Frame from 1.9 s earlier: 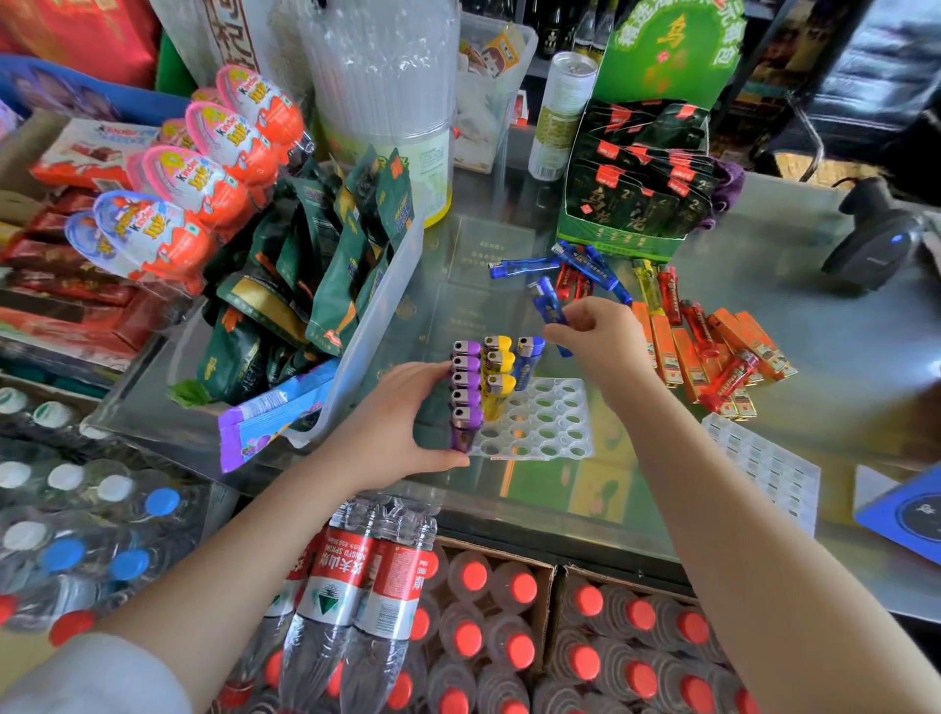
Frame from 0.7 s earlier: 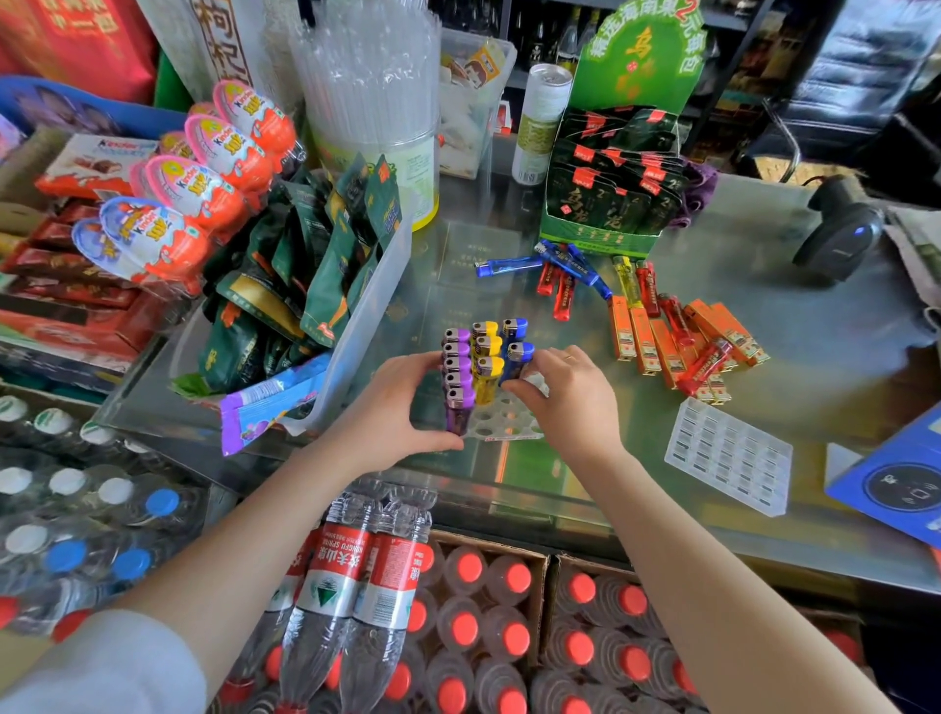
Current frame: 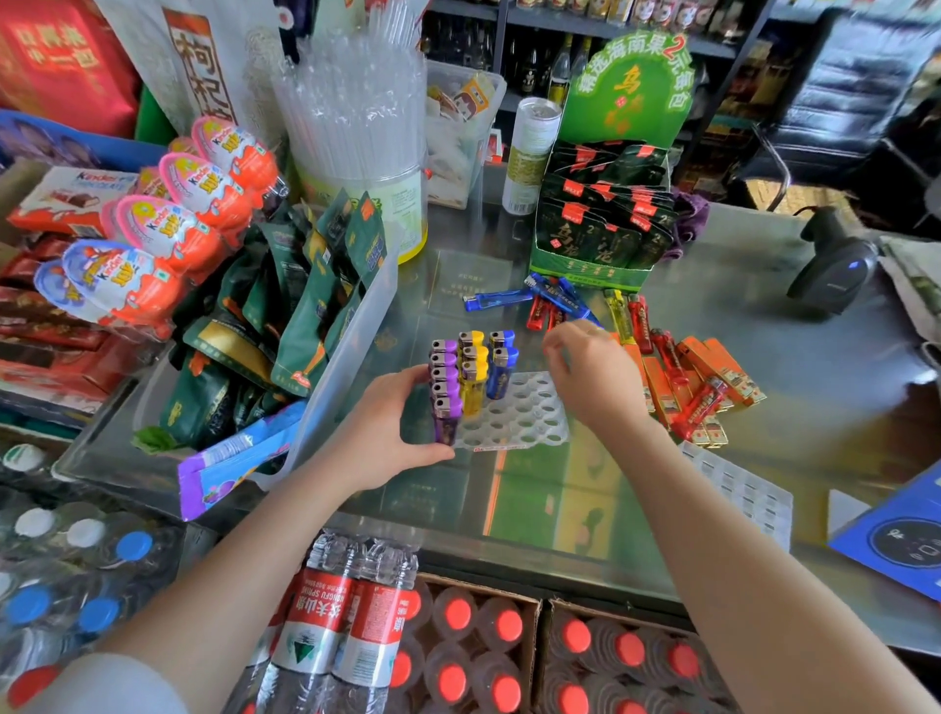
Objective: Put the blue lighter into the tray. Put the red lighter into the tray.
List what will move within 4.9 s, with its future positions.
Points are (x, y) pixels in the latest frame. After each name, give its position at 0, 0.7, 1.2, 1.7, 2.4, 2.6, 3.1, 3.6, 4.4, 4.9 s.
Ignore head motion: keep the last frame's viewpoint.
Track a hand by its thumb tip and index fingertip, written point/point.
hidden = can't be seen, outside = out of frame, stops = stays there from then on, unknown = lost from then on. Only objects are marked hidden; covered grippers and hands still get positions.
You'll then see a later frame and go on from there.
clear tray with oval slots: (503, 411) (505, 411) (489, 428) (486, 429) (516, 406) (514, 408) (499, 440) (496, 447) (495, 444) (487, 415)
blue lighter: (550, 291) (550, 305) (525, 390) (502, 396) (499, 385) stops
blue lighter: (579, 303) (579, 303) (579, 303) (579, 303) (569, 298) (574, 297) (549, 398) (520, 422) (510, 426) (492, 402)
left hand: (458, 448)/(446, 369) (461, 449)/(449, 374) (463, 469)/(444, 391) (461, 465)/(450, 390) (469, 447)/(455, 369) (468, 445)/(454, 368) (462, 478)/(450, 395) (464, 479)/(453, 400) (462, 478)/(451, 396) (446, 456)/(433, 387)
right hand: (557, 339)/(547, 338) (537, 319)/(550, 314) (498, 398)/(522, 401) (500, 414)/(504, 399) (586, 316)/(584, 319) (586, 319)/(585, 315) (535, 411)/(526, 402) (522, 434)/(522, 408) (515, 435)/(513, 425) (532, 339)/(509, 327)

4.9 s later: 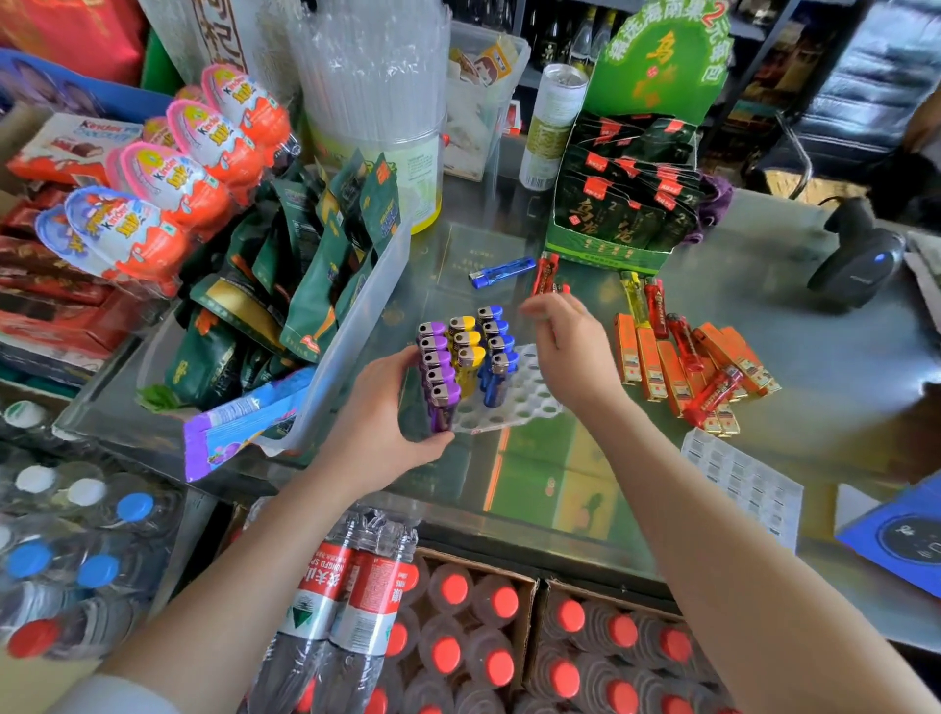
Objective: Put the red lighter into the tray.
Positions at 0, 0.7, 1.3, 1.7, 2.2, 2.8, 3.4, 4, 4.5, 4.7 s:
clear tray with oval slots: (497, 392) (497, 394) (493, 403) (494, 403) (493, 402) (495, 401) (508, 409) (509, 418) (510, 410) (510, 404)
blue lighter: (501, 272) (497, 270) (536, 399) (515, 405) (505, 407) (516, 410) stops
red lighter: (564, 316) (564, 316) (564, 316) (564, 316) (564, 316) (564, 316) (562, 317) (546, 348) (537, 341) (539, 331)
right hand: (547, 317)/(523, 304) (521, 283)/(508, 270) (527, 408)/(533, 389) (510, 419)/(507, 406) (505, 417)/(514, 417) (525, 417)/(524, 398) (561, 323)/(564, 336) (535, 371)/(534, 354) (530, 365)/(527, 346) (574, 347)/(540, 323)

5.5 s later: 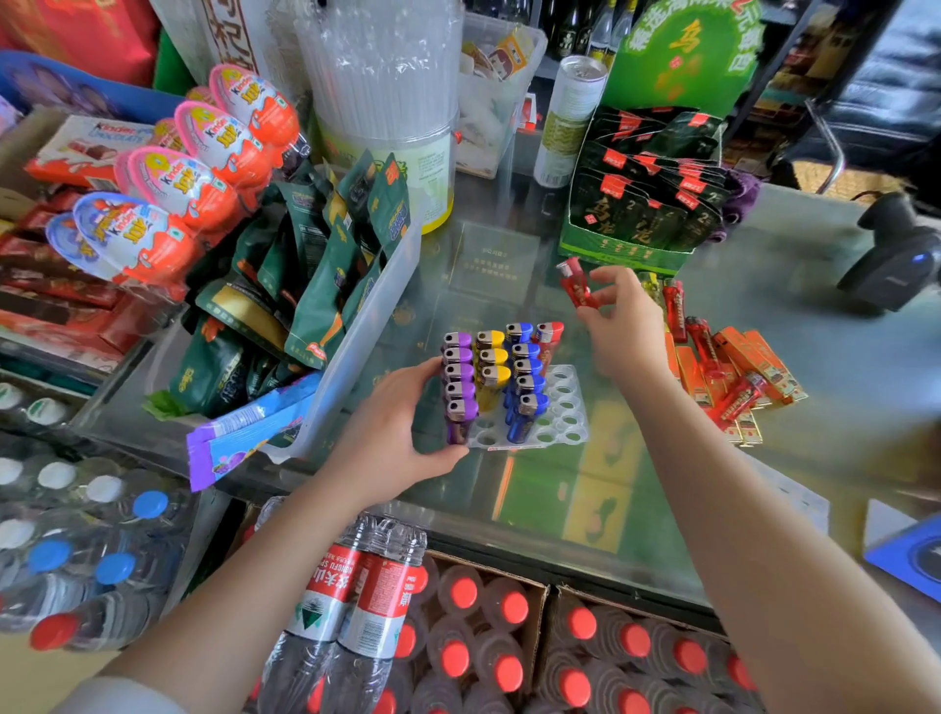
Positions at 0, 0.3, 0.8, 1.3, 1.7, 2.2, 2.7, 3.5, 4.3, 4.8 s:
clear tray with oval slots: (519, 409) (520, 411) (516, 414) (528, 415) (570, 435) (573, 436) (566, 431) (588, 400) (592, 396) (581, 397)
red lighter: (578, 286) (579, 355) (548, 373) (646, 354) stops
red lighter: (737, 400) (737, 400) (737, 400) (737, 400) (752, 401) (674, 393) (639, 420) (745, 363) stops
red lighter: (675, 311) (675, 311) (675, 311) (675, 311) (675, 311) (675, 311) (675, 311) (687, 296) (727, 322) (680, 384)
left hand: (468, 445)/(457, 358) (470, 447)/(459, 356) (470, 445)/(463, 366) (480, 451)/(478, 379) (520, 468)/(519, 381) (520, 466)/(523, 389) (523, 460)/(524, 389) (542, 429)/(543, 359) (543, 428)/(548, 357) (540, 426)/(537, 357)
right hand: (585, 305)/(590, 276) (563, 369)/(572, 362) (543, 384)/(539, 369) (608, 376)/(612, 363) (729, 392)/(761, 399) (636, 396)/(648, 388) (598, 420)/(600, 411) (693, 307)/(686, 310) (672, 334)/(679, 335) (618, 401)/(622, 387)

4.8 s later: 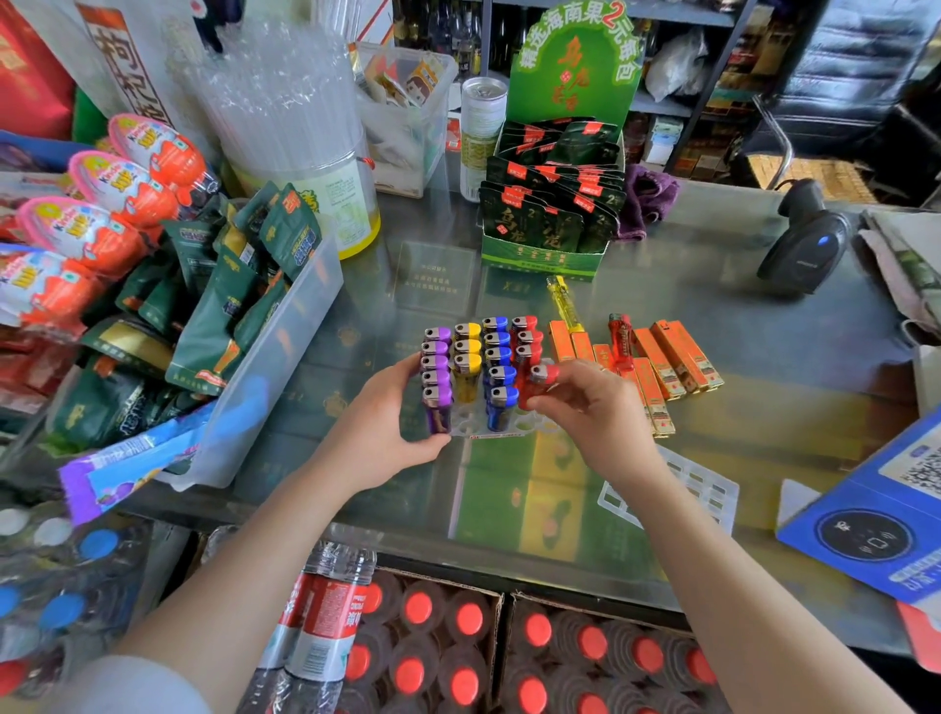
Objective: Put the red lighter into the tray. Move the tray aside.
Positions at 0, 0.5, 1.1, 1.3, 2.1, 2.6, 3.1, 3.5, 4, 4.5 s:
clear tray with oval slots: (493, 402) (490, 401) (498, 396) (498, 395) (483, 406) (482, 403) (480, 397) (483, 394) (482, 393) (443, 424)
red lighter: (540, 381) (533, 386) (521, 371) stops
red lighter: (620, 342) (620, 342) (621, 329) (605, 326) (535, 373) (528, 393) (514, 392) (504, 399) stops
yellow lighter: (565, 303) (565, 303) (565, 303) (565, 303) (565, 303) (565, 303) (565, 303) (557, 294) (538, 278) (461, 414)
left hand: (454, 433)/(448, 367) (455, 433)/(450, 369) (455, 428)/(453, 366) (457, 426)/(456, 364) (444, 437)/(436, 375) (441, 439)/(427, 368) (441, 431)/(431, 365) (441, 429)/(435, 360) (437, 429)/(433, 362) (425, 459)/(395, 383)
right hand: (528, 403)/(528, 388) (522, 409)/(537, 402) (621, 333)/(633, 326) (614, 336)/(615, 339) (528, 408)/(530, 397) (520, 412)/(523, 407) (534, 403)/(534, 384) (577, 300)/(570, 297) (545, 298)/(551, 300) (446, 427)/(458, 405)

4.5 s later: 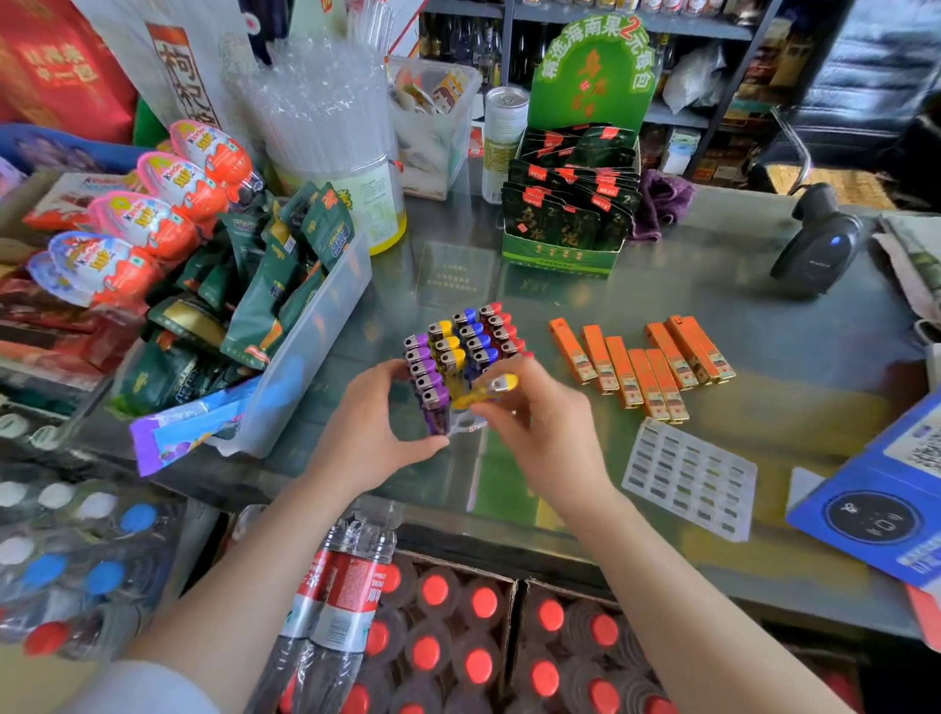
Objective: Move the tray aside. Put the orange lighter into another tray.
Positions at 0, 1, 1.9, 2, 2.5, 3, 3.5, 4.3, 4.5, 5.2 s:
clear tray with oval slots: (465, 406) (438, 425) (430, 423) (432, 421) (466, 394) (454, 296) (438, 252) (446, 248) stops
yellow lighter: (484, 392) (445, 401) (443, 397) (443, 393) (424, 228) stops
clear tray with rectangular slots: (690, 478) (690, 478) (690, 478) (690, 478) (690, 478) (690, 478) (690, 478) (682, 463) (697, 480) (543, 433)
left hand: (447, 438)/(420, 367) (428, 453)/(402, 378) (424, 448)/(403, 375) (424, 446)/(403, 372) (427, 426)/(417, 354) (393, 337)/(369, 284) (402, 332)/(406, 304) (499, 403)/(502, 370) (528, 451)/(523, 400) (518, 473)/(496, 379)
right hand: (470, 403)/(482, 382) (470, 402)/(437, 391) (446, 397)/(438, 381) (439, 405)/(434, 373) (495, 427)/(506, 376) (468, 329)/(499, 313) (461, 276)/(486, 267) (630, 446)/(644, 433) (616, 485)/(624, 453) (590, 348)/(584, 335)

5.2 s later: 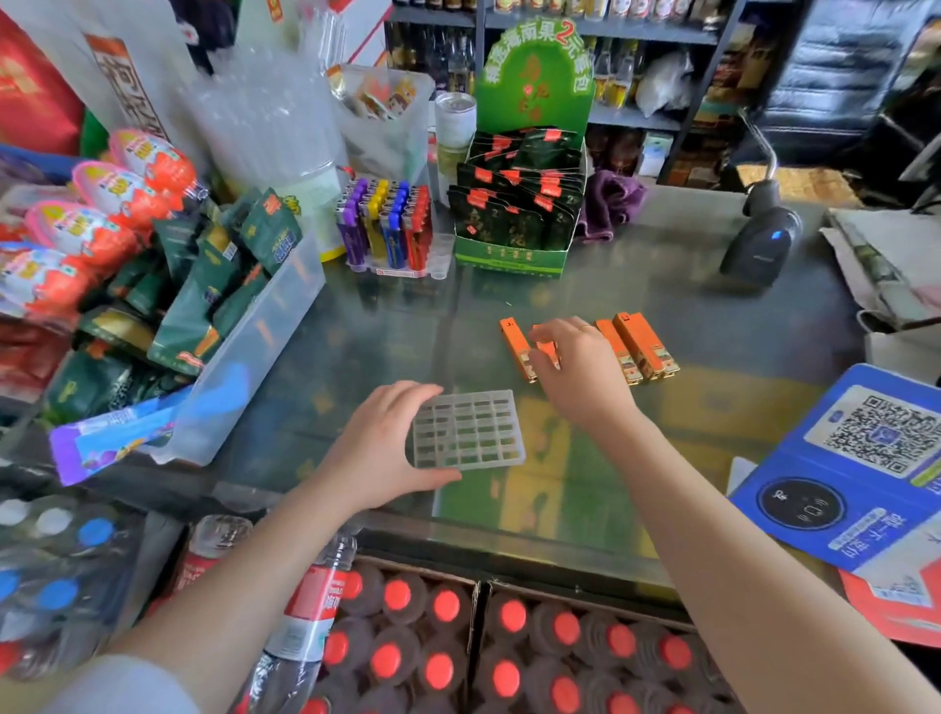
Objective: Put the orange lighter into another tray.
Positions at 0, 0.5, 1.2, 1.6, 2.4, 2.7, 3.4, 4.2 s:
clear tray with rectangular slots: (468, 430) (402, 385) (400, 380) (408, 389) (405, 389) (440, 399) (405, 420) (365, 424)
orange lighter: (519, 347) (477, 328) (456, 321) (409, 340) (398, 357) (370, 393) stops
orange lighter: (547, 353) (547, 353) (547, 353) (547, 353) (547, 353) (547, 353) (456, 371) (393, 347)
bunch of orange lighters: (632, 349) (632, 349) (632, 349) (632, 349) (632, 349) (632, 349) (494, 331) (452, 318)
left hand: (462, 472)/(441, 379) (403, 437)/(374, 347) (396, 437)/(369, 342) (398, 429)/(387, 357) (400, 426)/(386, 363) (417, 442)/(412, 370) (379, 465)/(377, 399) (349, 471)/(347, 383)
right hand: (534, 346)/(531, 334) (471, 328)/(478, 327) (435, 301)/(423, 298) (387, 326)/(393, 315) (370, 356)/(371, 345) (503, 333)/(518, 305) (459, 338)/(494, 301) (399, 365)/(412, 342)

